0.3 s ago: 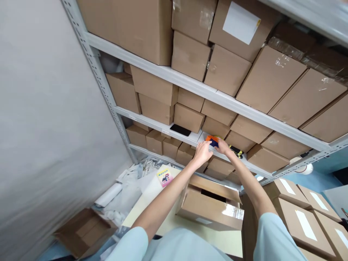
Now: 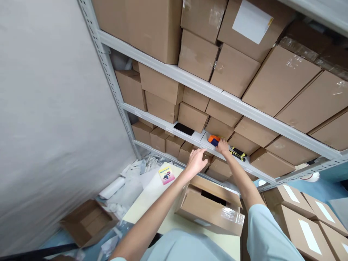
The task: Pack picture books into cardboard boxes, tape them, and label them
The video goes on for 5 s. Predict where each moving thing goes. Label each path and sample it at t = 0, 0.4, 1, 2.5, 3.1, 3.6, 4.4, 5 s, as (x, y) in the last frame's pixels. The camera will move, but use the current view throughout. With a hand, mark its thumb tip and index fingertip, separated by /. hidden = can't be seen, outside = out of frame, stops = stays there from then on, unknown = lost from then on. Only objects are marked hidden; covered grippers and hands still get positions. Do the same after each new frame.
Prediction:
orange and blue tape dispenser: (214, 141) (217, 142) (241, 169) (233, 195) (235, 201) (237, 205) (233, 209) (229, 208)
left hand: (206, 159)/(209, 150) (213, 160)/(214, 153) (229, 182)/(230, 179) (213, 205)/(222, 208) (214, 214)/(226, 208) (213, 217)/(224, 211) (212, 214)/(224, 205) (214, 211)/(220, 205)
right hand: (218, 147)/(220, 141) (218, 147)/(219, 142) (233, 178)/(230, 169) (233, 201)/(231, 206) (234, 208)/(234, 215) (236, 212)/(234, 218) (233, 215)/(233, 226) (229, 223)/(227, 222)

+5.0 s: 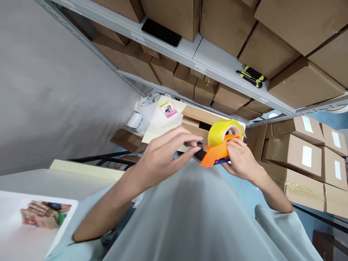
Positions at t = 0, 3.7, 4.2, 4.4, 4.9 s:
orange and blue tape dispenser: (220, 144) (225, 132) (231, 133) stops
right hand: (220, 155)/(219, 154) (222, 134)/(234, 140) (228, 136)/(239, 141) (227, 136)/(237, 141) (225, 135)/(237, 141)

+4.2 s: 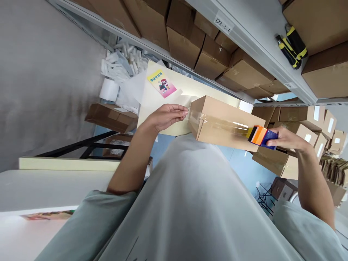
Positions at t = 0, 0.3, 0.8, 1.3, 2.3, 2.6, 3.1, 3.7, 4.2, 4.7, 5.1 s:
long brown cardboard box: (226, 125) (226, 125) (232, 126) (237, 127) (234, 127) (232, 127) (232, 126) (251, 133) (226, 127) (235, 131) (233, 132)
orange and blue tape dispenser: (262, 137) (262, 137) (262, 137) (264, 139) (288, 151) (279, 146) (259, 141) (251, 137) (262, 139) (276, 134) (297, 66)
left hand: (190, 114)/(186, 111) (200, 115)/(197, 109) (218, 132)/(201, 103) (217, 129)/(207, 103) (218, 130)/(216, 107) (218, 132)/(214, 106) (217, 133)/(213, 107) (250, 145)/(259, 130) (256, 146)/(247, 144) (232, 125)/(221, 99) (250, 112)/(260, 87)
right hand: (264, 145)/(268, 144) (263, 145)/(265, 144) (263, 145)/(267, 145) (266, 146)/(272, 147) (294, 143)/(295, 149) (277, 148)/(278, 152) (258, 140)/(259, 140) (249, 139)/(248, 139) (262, 141)/(257, 140) (276, 142)/(273, 137) (287, 84)/(285, 74)

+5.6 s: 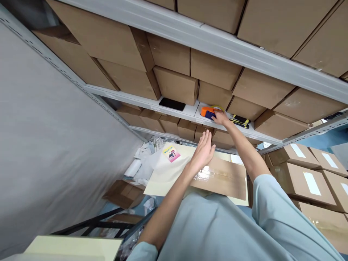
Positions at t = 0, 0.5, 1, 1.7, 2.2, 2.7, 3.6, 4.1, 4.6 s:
long brown cardboard box: (219, 176) (218, 174) (220, 174) (244, 187) (249, 178) (212, 163) (208, 168) (217, 153) (215, 157)
left hand: (213, 146)/(212, 133) (204, 168)/(195, 158) (205, 166)/(199, 162) (222, 193)/(215, 165) (214, 180)/(209, 159) (190, 181)/(187, 172) (188, 153)/(192, 157) (183, 155)/(186, 152) (188, 153)/(187, 148)
right hand: (212, 117)/(213, 112) (237, 175)/(250, 170) (243, 175)/(241, 173) (280, 189)/(276, 185) (278, 193)/(278, 184) (233, 189)/(234, 189) (235, 164)/(228, 167) (250, 171)/(239, 169) (245, 165)/(243, 162)

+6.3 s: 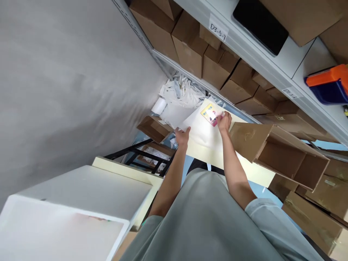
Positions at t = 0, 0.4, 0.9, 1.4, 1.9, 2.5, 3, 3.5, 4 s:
small yellow and pink picture book: (212, 115) (211, 115) (213, 116) (212, 122) (245, 149) (328, 186) (292, 163) (282, 164) (282, 164)
translucent white wrapping sheet: (201, 125) (202, 124) (210, 120) (211, 121) (243, 143) (328, 180) (291, 163) (282, 164) (282, 164)
left hand: (190, 126)/(182, 126) (191, 122)/(189, 124) (203, 109)/(205, 110) (213, 116)/(209, 119) (243, 147)/(231, 132) (335, 188)/(308, 153) (288, 156)/(289, 157) (282, 150)/(288, 139) (262, 154)/(255, 151)
right hand: (221, 116)/(224, 112) (221, 115)/(222, 114) (222, 120)/(219, 121) (220, 116)/(217, 121) (255, 173)/(271, 141) (341, 189)/(321, 178) (296, 159)/(287, 157) (309, 167)/(307, 155) (318, 184)/(300, 180)

